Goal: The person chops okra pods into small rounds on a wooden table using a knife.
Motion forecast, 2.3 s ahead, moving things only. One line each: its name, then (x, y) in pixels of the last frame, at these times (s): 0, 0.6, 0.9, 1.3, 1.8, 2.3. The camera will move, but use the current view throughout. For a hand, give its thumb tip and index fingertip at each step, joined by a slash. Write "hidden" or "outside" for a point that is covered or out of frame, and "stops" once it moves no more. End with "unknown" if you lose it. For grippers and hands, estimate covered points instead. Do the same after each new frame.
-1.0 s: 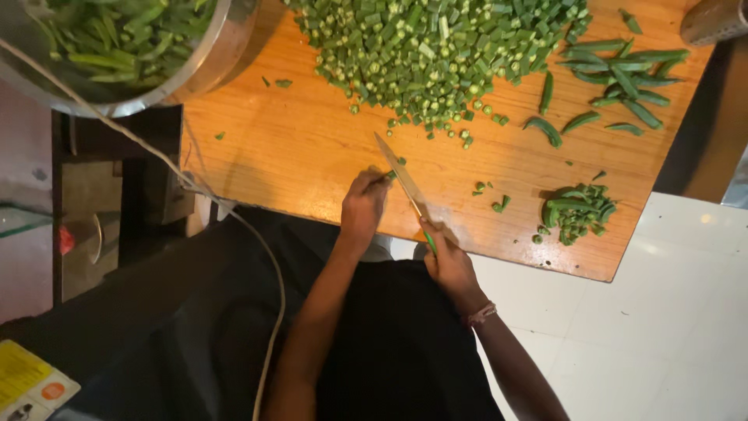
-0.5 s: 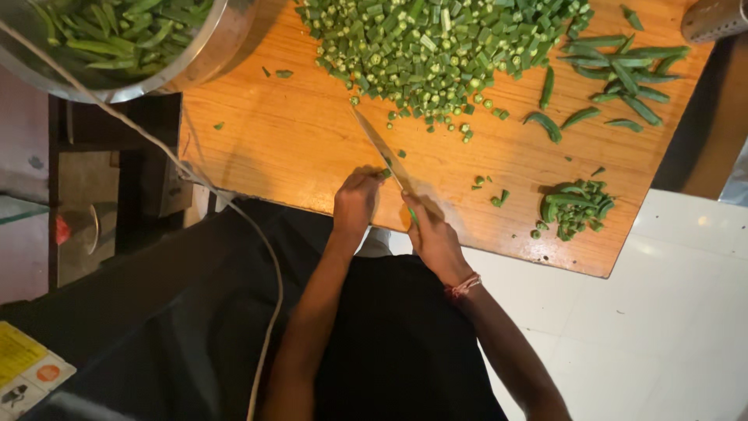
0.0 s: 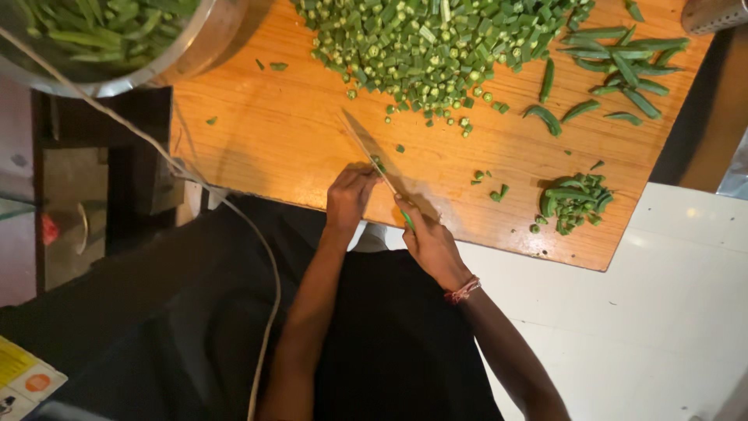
green-handled knife: (383, 177) (381, 169) (386, 170) (391, 185) (386, 198) (388, 201)
left hand: (373, 181)/(377, 176) (368, 173)/(368, 168) (356, 178)/(352, 169) (384, 177)/(321, 140) (337, 136)/(297, 117) (322, 177)/(308, 173)
right hand: (408, 229)/(400, 196) (416, 221)/(404, 193) (427, 222)/(411, 195) (441, 232)/(414, 212) (446, 239)/(413, 222) (441, 242)/(420, 222)

